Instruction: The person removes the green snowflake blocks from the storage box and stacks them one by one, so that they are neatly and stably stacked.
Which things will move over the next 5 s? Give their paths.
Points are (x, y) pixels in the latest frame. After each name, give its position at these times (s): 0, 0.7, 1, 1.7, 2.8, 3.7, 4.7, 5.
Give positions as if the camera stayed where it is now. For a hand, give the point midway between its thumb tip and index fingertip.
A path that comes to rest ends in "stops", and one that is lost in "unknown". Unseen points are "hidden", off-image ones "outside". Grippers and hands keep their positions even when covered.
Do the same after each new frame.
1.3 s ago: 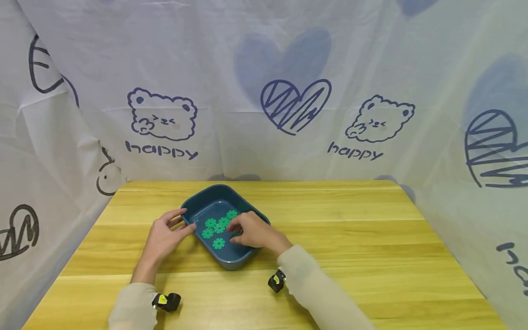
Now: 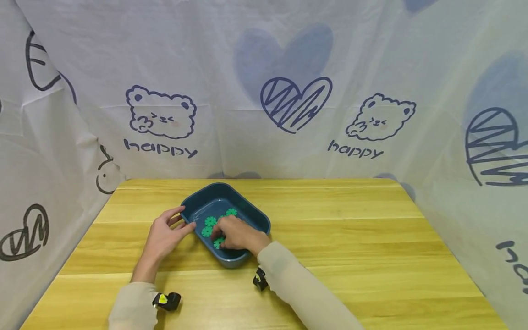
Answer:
green snowflake block: (219, 243) (225, 244) (225, 244) (243, 224) (293, 224) (298, 235) (300, 237) (300, 239)
right hand: (217, 240) (223, 240) (224, 240) (241, 222) (287, 223) (292, 232) (293, 233) (280, 224)

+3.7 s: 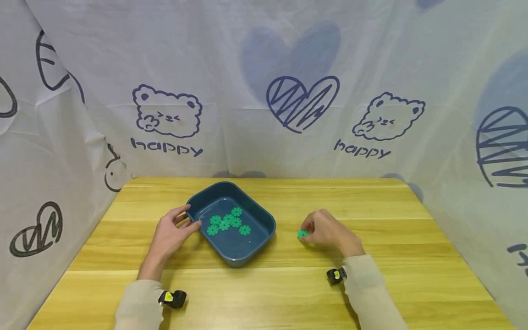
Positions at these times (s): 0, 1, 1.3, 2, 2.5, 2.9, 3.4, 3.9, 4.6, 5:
green snowflake block: (244, 230) (244, 230) (244, 230) (244, 230) (244, 230) (244, 231) (241, 233) (241, 235) (245, 229) (259, 226)
right hand: (297, 232) (297, 233) (285, 224) (248, 222) (240, 227) (240, 228) (239, 230) (238, 231) (243, 227) (256, 225)

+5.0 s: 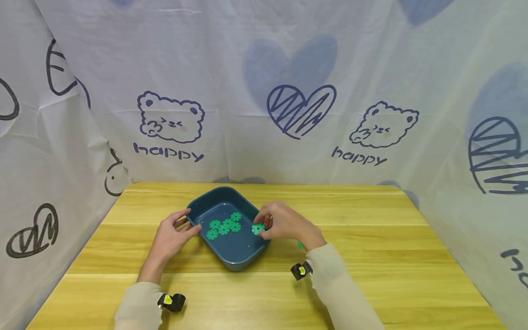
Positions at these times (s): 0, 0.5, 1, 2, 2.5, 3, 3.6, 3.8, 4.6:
green snowflake block: (258, 229) (276, 229) (293, 229) (311, 236) (308, 237) (304, 240) stops
right hand: (256, 228) (272, 227) (288, 228) (306, 232) (303, 234) (300, 237) stops

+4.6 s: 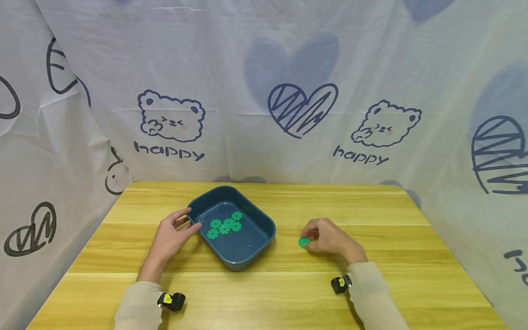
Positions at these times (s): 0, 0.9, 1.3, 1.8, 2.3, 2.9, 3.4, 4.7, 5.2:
right hand: (299, 240) (294, 224) (273, 217) (251, 220) (237, 225) (231, 226) (233, 226) (234, 231) (235, 233)

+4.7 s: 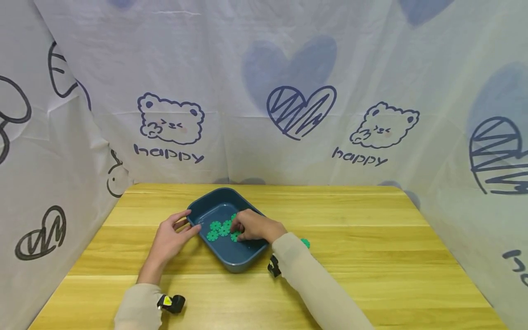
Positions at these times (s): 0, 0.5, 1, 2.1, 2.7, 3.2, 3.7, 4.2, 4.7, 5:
green snowflake block: (236, 237) (236, 238) (236, 239) (238, 233) (258, 227) (280, 231) (296, 235) (303, 238) (305, 242) (305, 243)
right hand: (234, 233) (235, 235) (234, 236) (236, 230) (256, 227) (276, 231) (291, 235) (298, 237) stops

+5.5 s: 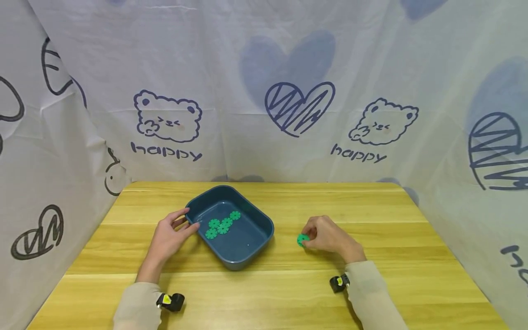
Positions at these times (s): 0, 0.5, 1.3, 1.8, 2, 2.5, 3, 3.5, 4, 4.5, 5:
right hand: (298, 236) (297, 238) (297, 238) (297, 239) (297, 239) (296, 236) (272, 221) (243, 221) (228, 227) (223, 228) (223, 231)

